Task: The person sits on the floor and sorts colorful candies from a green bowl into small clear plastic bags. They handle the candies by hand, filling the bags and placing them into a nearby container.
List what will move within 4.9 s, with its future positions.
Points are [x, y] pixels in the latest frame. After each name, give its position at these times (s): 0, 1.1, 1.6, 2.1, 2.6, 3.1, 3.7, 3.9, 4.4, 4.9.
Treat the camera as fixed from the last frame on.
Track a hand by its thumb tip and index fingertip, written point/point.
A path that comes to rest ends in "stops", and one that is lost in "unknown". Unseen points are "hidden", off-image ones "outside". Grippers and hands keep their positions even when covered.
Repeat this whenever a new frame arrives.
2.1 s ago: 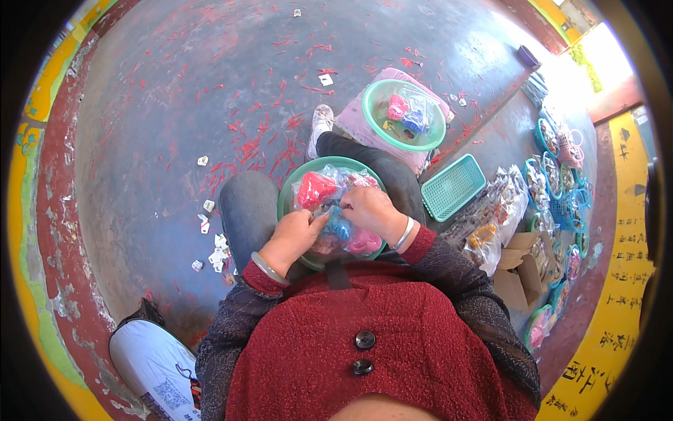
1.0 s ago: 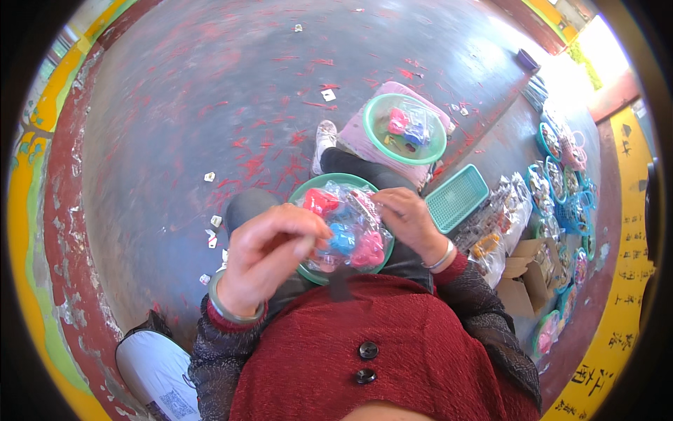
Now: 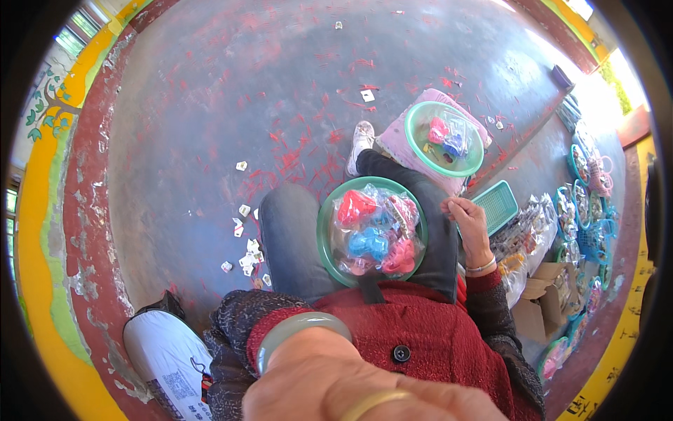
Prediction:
clear bag of dark blue items: [455, 141] [455, 141] [450, 141] [449, 145] [463, 155] [396, 228] [403, 238] [398, 239] [385, 235] [384, 233]
right hand: [452, 204]/[444, 202] [472, 157]/[472, 153] [457, 140]/[459, 142] [466, 138]/[466, 141] [494, 151]/[488, 150] [438, 199]/[427, 199] [434, 199]/[423, 200] [426, 202]/[417, 201] [419, 211]/[423, 194] [383, 264]/[380, 223]

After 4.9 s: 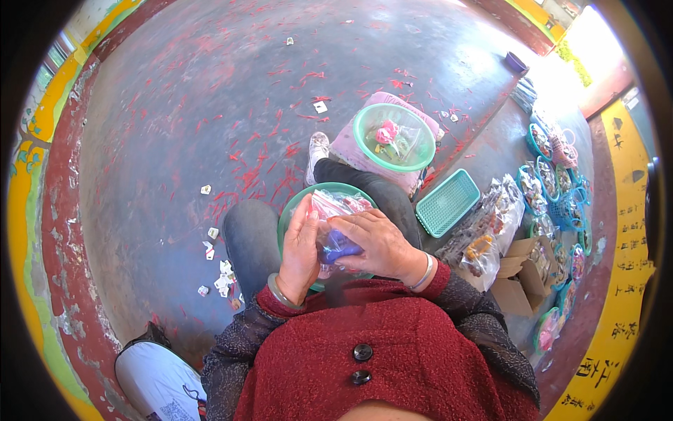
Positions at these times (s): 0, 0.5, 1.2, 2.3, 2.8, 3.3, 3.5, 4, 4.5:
clear bag of dark blue items: [338, 232] [336, 234] [317, 230] [299, 252] [299, 248] [301, 244] [301, 237] hidden hidden
clear bag of pink items: [388, 134] [388, 134] [388, 134] [388, 134] [388, 134] [388, 134] [388, 134] [388, 134] [403, 136]
left hand: [312, 214]/[317, 198] [320, 210]/[329, 189] [296, 225]/[298, 224] [301, 272]/[293, 272] [301, 266]/[290, 251] [286, 260]/[283, 246] [304, 239]/[295, 215] [328, 246]/[320, 217] [322, 238]/[312, 213]
right hand: [343, 262]/[333, 222] [342, 238]/[337, 210] [316, 218]/[310, 210] [309, 242]/[300, 237] [318, 261]/[307, 244] [317, 253]/[310, 237] [355, 200]/[353, 192] [412, 147]/[413, 153] [411, 122]/[412, 123]

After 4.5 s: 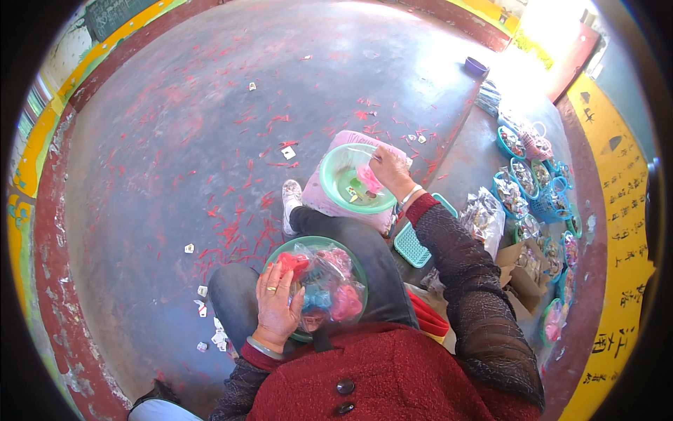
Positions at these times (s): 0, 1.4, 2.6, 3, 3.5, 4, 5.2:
clear bag of pink items: [369, 176] [325, 286] [333, 307] [331, 307] [295, 251] [313, 263] [325, 252]
left hand: [303, 293]/[290, 271] [300, 279]/[318, 268] [318, 286]/[329, 280] [306, 280]/[326, 275] [274, 234]/[286, 220] [282, 253]/[298, 251] [324, 309]/[325, 287]
right hand: [375, 161]/[376, 161] [343, 262]/[329, 260] [347, 291]/[326, 288] [357, 298]/[328, 303] [347, 273]/[310, 246] [331, 269]/[320, 253] [340, 260]/[332, 242]

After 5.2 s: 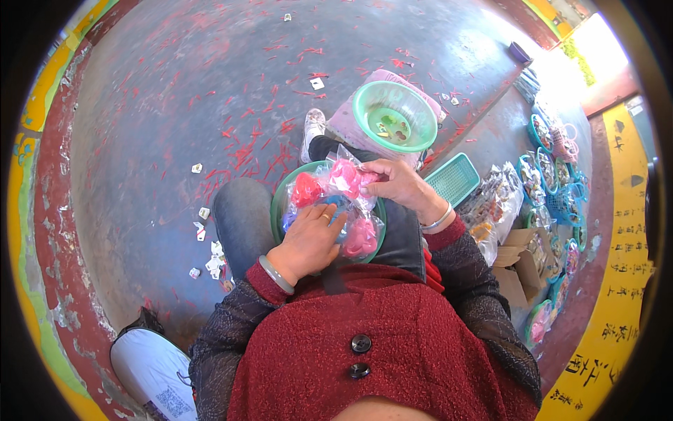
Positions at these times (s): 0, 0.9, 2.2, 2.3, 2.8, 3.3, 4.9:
green plastic bowl of bagged items: [329, 215] [329, 215] [331, 220] [331, 218] [375, 198] [551, 264] [498, 395]
clear bag of pink items: [350, 178] [329, 207] [500, 393] stops
left hand: [337, 242]/[343, 216] [335, 256]/[340, 238] [284, 181]/[285, 179] [277, 181]/[282, 178] [295, 136]/[306, 131] [451, 146]/[461, 147] [383, 164]/[374, 164]
right hand: [365, 190]/[359, 170] [348, 219]/[339, 203] [379, 247]/[371, 246] [376, 245]/[370, 243] [404, 226]/[396, 205] [518, 291]/[513, 279] [478, 394]/[477, 392]

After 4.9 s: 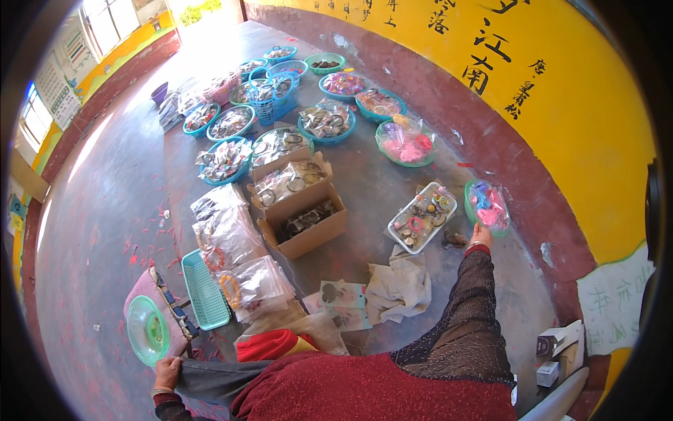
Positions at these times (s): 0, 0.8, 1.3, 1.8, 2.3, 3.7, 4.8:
white rectangular basket of packets: [423, 218] [418, 215] [436, 215] [488, 263] [490, 252] stops
left hand: [176, 359]/[178, 363] [174, 360]/[178, 363] [174, 355]/[176, 356] [169, 356]/[170, 358] [164, 358]/[163, 359] [158, 408]/[158, 404] [166, 363]/[171, 372]
right hand: [482, 225]/[481, 224] [415, 235]/[413, 236] [435, 247]/[434, 248] [483, 274]/[485, 279] [478, 272]/[479, 277] [371, 329]/[370, 299] [381, 320]/[378, 306]

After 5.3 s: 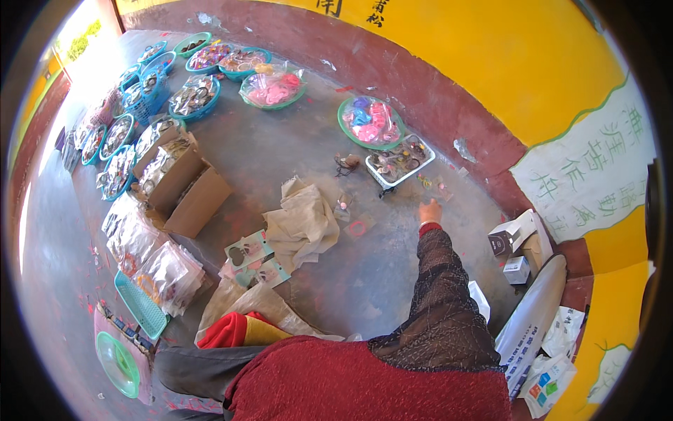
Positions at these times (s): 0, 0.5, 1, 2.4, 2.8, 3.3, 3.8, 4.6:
white rectangular basket of packets: [400, 161] [400, 161] [400, 161] [400, 161] [398, 159] [404, 176] [407, 163] [409, 157]
small clear packet of trinkets: [435, 187] [435, 187] [433, 183] [409, 161] hidden hidden hidden hidden
left hand: [161, 408]/[170, 416] outside outside outside outside outside outside outside
right hand: [421, 203]/[430, 200] [422, 183]/[425, 176] [437, 183]/[445, 181] [401, 160]/[409, 164] [390, 179]/[385, 182] [408, 195]/[405, 201] [416, 188]/[412, 189] [377, 158]/[385, 156]

